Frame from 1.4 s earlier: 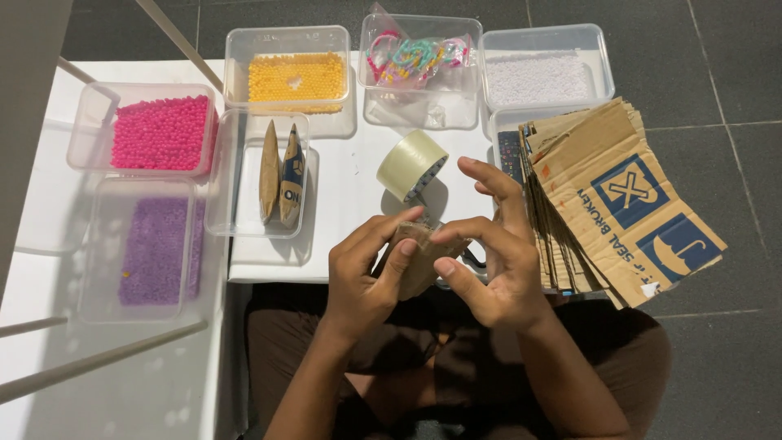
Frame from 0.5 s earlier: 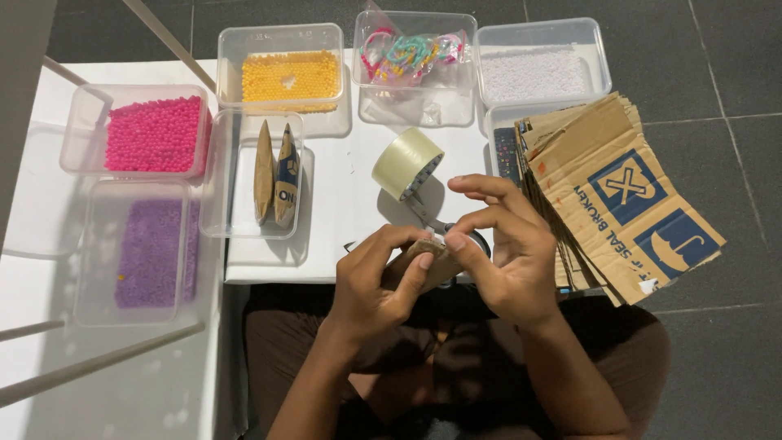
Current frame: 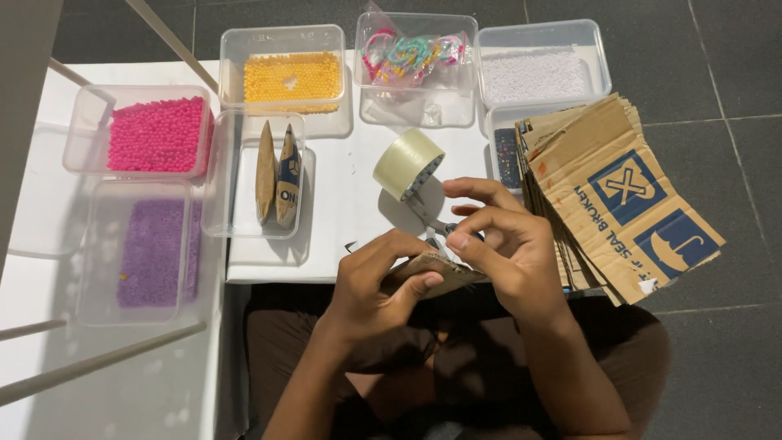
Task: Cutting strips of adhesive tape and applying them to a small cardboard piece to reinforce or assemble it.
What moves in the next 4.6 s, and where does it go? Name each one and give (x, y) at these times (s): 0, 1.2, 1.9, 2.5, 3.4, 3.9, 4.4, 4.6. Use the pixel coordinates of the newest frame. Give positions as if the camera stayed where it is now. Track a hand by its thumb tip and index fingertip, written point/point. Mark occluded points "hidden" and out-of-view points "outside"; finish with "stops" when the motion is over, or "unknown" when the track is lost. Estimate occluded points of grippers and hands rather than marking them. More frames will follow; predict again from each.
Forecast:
small folded cardboard piece: (434, 271) (423, 271) (377, 248) (374, 230) (379, 243) stops
roll of clear tape: (408, 164) (408, 164) (411, 171) (434, 169) (419, 190) (420, 193) (415, 197) (411, 199)
left hand: (443, 271)/(435, 259) (408, 257)/(409, 240) (374, 216)/(370, 210) (372, 193)/(348, 178) (365, 184)/(362, 161) (375, 196)/(368, 174) (374, 201)/(368, 178) (367, 200)/(368, 187)
right hand: (449, 240)/(450, 249) (422, 228)/(429, 199) (425, 205)/(405, 162) (441, 198)/(471, 157) (437, 213)/(461, 175) (447, 211)/(457, 182) (425, 231)/(434, 180) (408, 245)/(423, 189)

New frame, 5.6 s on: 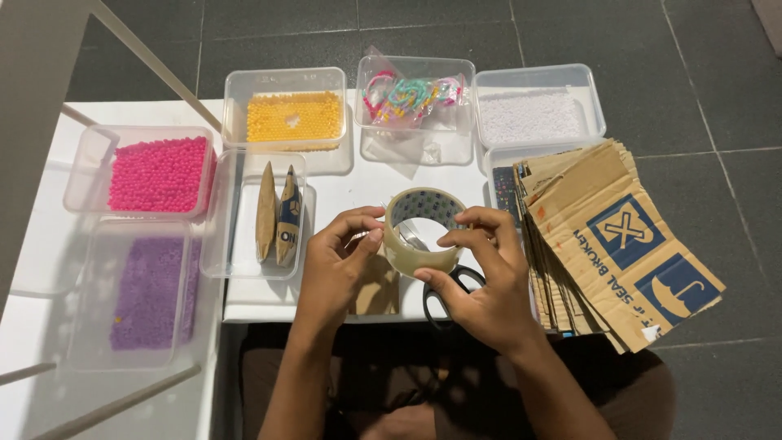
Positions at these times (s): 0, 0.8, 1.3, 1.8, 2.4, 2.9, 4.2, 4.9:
left hand: (384, 232)/(385, 231) (368, 233)/(372, 246) (363, 239)/(367, 248) (385, 233)/(363, 220) (378, 239)/(378, 235) (379, 245)/(376, 242) (372, 229)/(372, 225) (368, 226)/(372, 228)
right hand: (413, 268)/(441, 245) (410, 261)/(437, 244) (412, 261)/(441, 243) (416, 256)/(446, 235) (411, 245)/(449, 201) (410, 245)/(451, 198) (423, 228)/(438, 186) (433, 219)/(459, 169)

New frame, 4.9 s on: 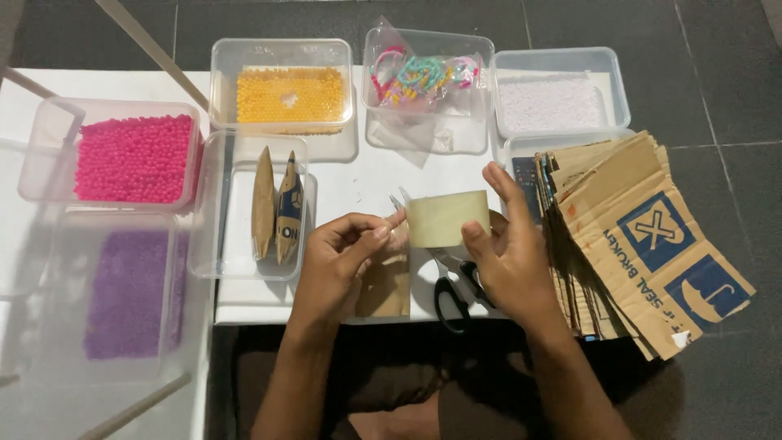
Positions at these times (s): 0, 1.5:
roll of clear tape: (448, 219) (437, 191)
black-handled scissors: (441, 257) (488, 277)
left hand: (388, 228)/(391, 229) (374, 215)/(378, 218)
right hand: (467, 224)/(491, 167) (471, 347)/(484, 272)

